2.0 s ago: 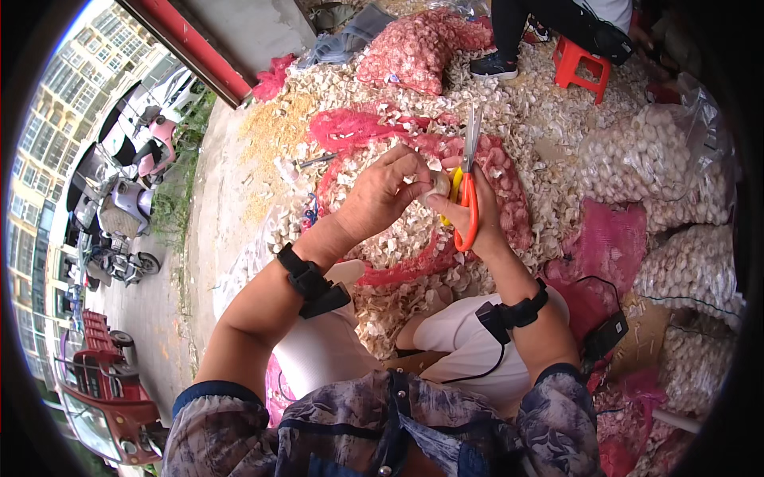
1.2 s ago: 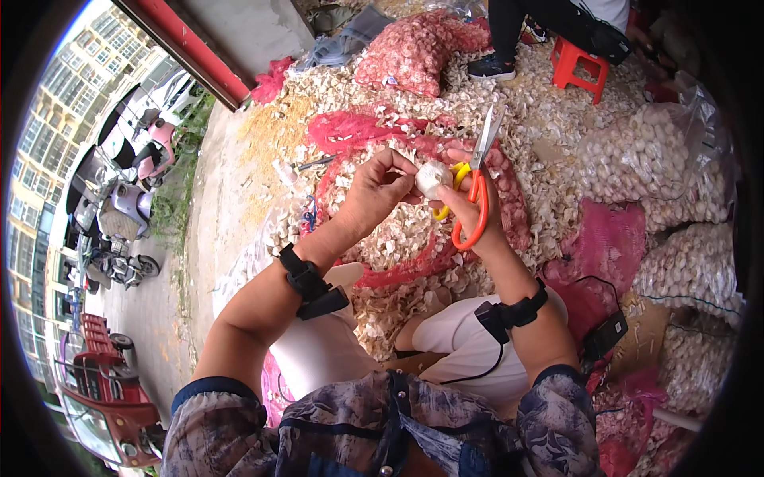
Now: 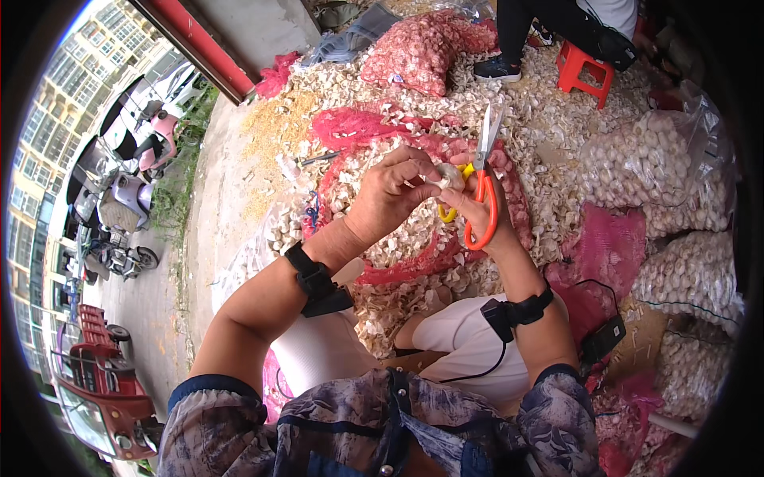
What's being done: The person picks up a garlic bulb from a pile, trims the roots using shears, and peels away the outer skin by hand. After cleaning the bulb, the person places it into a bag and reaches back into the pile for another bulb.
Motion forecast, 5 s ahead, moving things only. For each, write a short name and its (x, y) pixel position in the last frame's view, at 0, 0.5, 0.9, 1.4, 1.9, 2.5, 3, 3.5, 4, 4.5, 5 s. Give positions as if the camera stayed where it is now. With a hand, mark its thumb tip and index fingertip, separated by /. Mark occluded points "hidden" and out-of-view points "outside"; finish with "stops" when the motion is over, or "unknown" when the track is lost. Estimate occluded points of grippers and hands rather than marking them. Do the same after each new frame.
white garlic bulb: (449, 178) (448, 179) (447, 178) (449, 175) (447, 177) (443, 179) (437, 184) (443, 179) (436, 186) (436, 184) (438, 176)
left hand: (434, 191)/(436, 179) (434, 190)/(434, 177) (429, 188)/(428, 182) (437, 197)/(440, 187) (411, 176)/(406, 175) (434, 192)/(431, 176) (429, 189)/(428, 178) (417, 185)/(420, 176) (431, 195)/(429, 177) (416, 184)/(420, 176) (436, 191)/(437, 159)
right hand: (446, 193)/(453, 164) (444, 192)/(452, 164) (447, 191)/(456, 168) (461, 178)/(463, 164) (467, 176)/(464, 162) (458, 181)/(459, 162) (450, 186)/(450, 166) (457, 182)/(451, 164) (448, 199)/(452, 165) (448, 196)/(449, 169) (447, 192)/(454, 165)

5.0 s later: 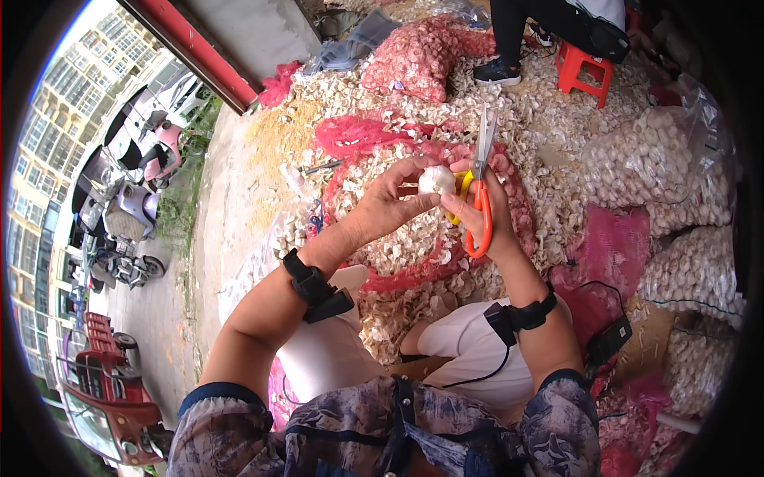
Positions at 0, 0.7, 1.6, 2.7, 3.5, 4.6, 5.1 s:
orange and yellow shears: (477, 181) (478, 187) (471, 218) (467, 218) (449, 215) (440, 209) (442, 208)
white garlic bulb: (437, 184) (286, 166) hidden hidden hidden hidden hidden
white garlic bulb: hidden hidden hidden (374, 247) (337, 213) (411, 174) (413, 178)
left hand: (435, 199)/(435, 167) (285, 147)/(296, 153) (372, 256)/(368, 237) (381, 258)/(378, 247) (337, 206)/(338, 208) (426, 196)/(413, 164) (427, 199)/(411, 172)
right hand: (446, 199)/(452, 172) (457, 195)/(462, 176) (455, 225)/(460, 216) (455, 226)/(459, 218) (431, 226)/(435, 216) (418, 224)/(430, 206) (423, 219)/(441, 202)

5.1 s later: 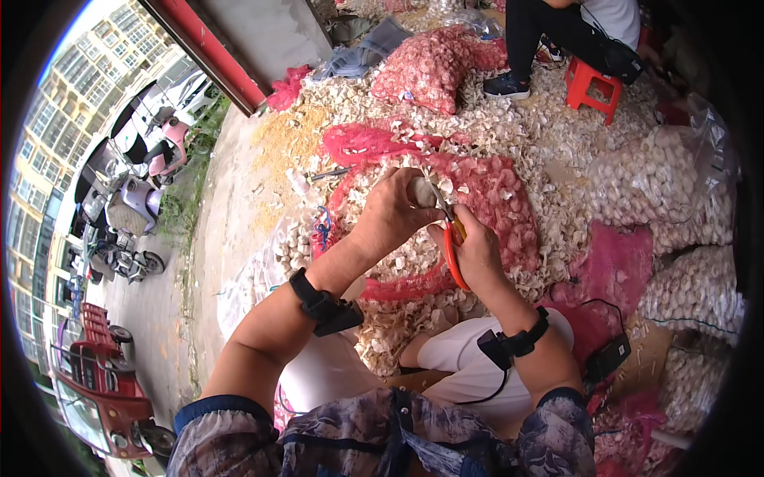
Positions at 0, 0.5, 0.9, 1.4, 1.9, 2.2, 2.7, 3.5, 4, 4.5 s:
orange and yellow shears: (450, 223) (471, 207) (489, 202) (487, 203) (498, 202) (494, 204) (493, 205) stops
white garlic bulb: (423, 191) (442, 212) (458, 210) (451, 207) (459, 196) (455, 202) (454, 205) stops
left hand: (436, 213)/(421, 185) (448, 210)/(452, 194) (454, 203)/(453, 194) (444, 205)/(436, 200) (438, 206)/(433, 196) (450, 207)/(442, 192) (430, 197)/(427, 191) (429, 207)/(431, 204) (438, 207)/(433, 201) (437, 216)/(433, 208)
right hand: (431, 233)/(449, 217) (459, 200)/(446, 201) (471, 200)/(466, 188) (459, 210)/(462, 189) (481, 195)/(475, 190) (470, 202)/(472, 192) (471, 202)/(472, 194) (458, 214)/(466, 199) (468, 206)/(470, 197) (461, 212)/(468, 196)

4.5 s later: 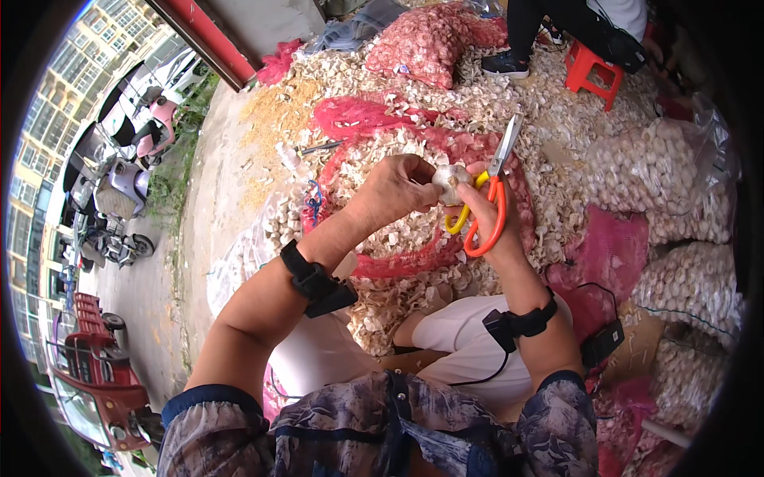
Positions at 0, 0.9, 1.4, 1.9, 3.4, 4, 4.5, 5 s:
left hand: (437, 191)/(432, 182) (440, 170)/(438, 181) (434, 167)/(435, 177) (425, 150)/(425, 165) (437, 172)/(435, 167) (433, 163)/(431, 166) (441, 179)/(439, 172) (436, 185)/(432, 171)

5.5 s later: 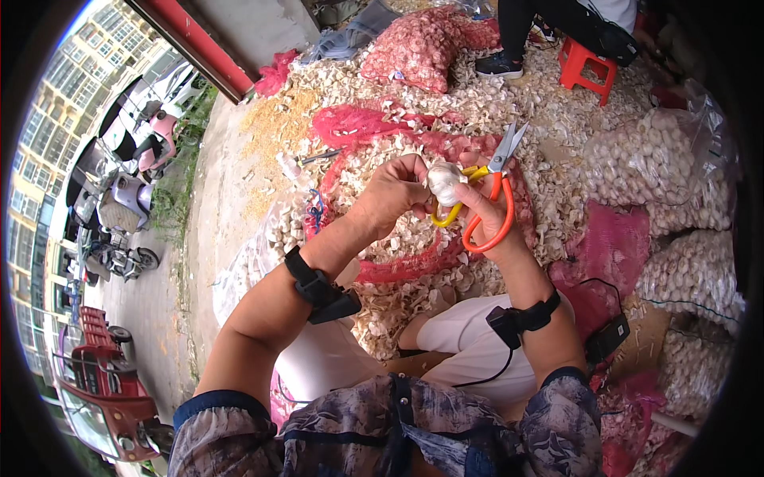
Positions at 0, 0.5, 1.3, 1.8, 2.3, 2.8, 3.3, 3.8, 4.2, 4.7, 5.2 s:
white garlic bulb: (445, 182) (435, 184) (436, 184) (440, 188) (441, 191) (448, 198) (449, 194) (448, 191) stops
left hand: (431, 192)/(428, 182) (454, 188)/(433, 176) (454, 181)/(431, 183) (433, 164)/(428, 180) (428, 162)/(423, 175) (443, 192)/(434, 187) (441, 194)/(440, 183) (435, 187)/(431, 177) (434, 196)/(431, 183) (432, 185)/(430, 176) (432, 184)/(430, 169)
right hand: (467, 183)/(465, 158) (447, 208)/(463, 159) (449, 202)/(468, 149) (451, 198)/(465, 147) (456, 201)/(465, 146) (461, 195)/(467, 147) (459, 195)/(468, 152) (464, 195)/(472, 144) (466, 193)/(470, 144) (472, 185)/(467, 147) (472, 185)/(467, 147)

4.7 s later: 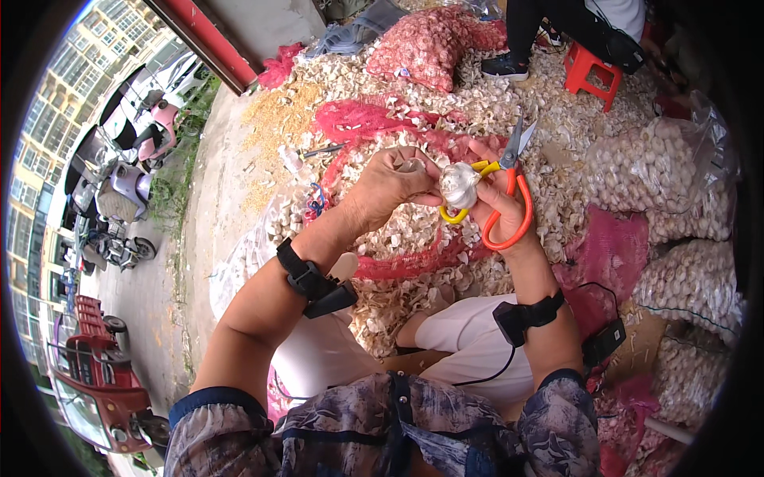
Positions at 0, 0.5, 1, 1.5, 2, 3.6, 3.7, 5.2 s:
orange and yellow shears: (505, 174) (506, 173) (507, 172) (509, 172) (507, 169) (382, 164) (385, 165) (410, 187)
white garlic bulb: (460, 185) (458, 185) (462, 184) (459, 188) (458, 186) (354, 179) (356, 180) (284, 216)
left hand: (439, 182)/(436, 173) (439, 181)/(437, 166) (444, 186)/(441, 172) (442, 187)/(440, 174) (439, 186)/(439, 171) (343, 175)/(352, 183) (343, 179)/(353, 186) (287, 210)/(296, 214)
right hand: (479, 184)/(474, 146) (478, 183)/(474, 146) (482, 182)/(477, 145) (476, 189)/(473, 146) (476, 187)/(472, 144) (359, 181)/(364, 160) (363, 183)/(368, 161) (391, 197)/(398, 186)

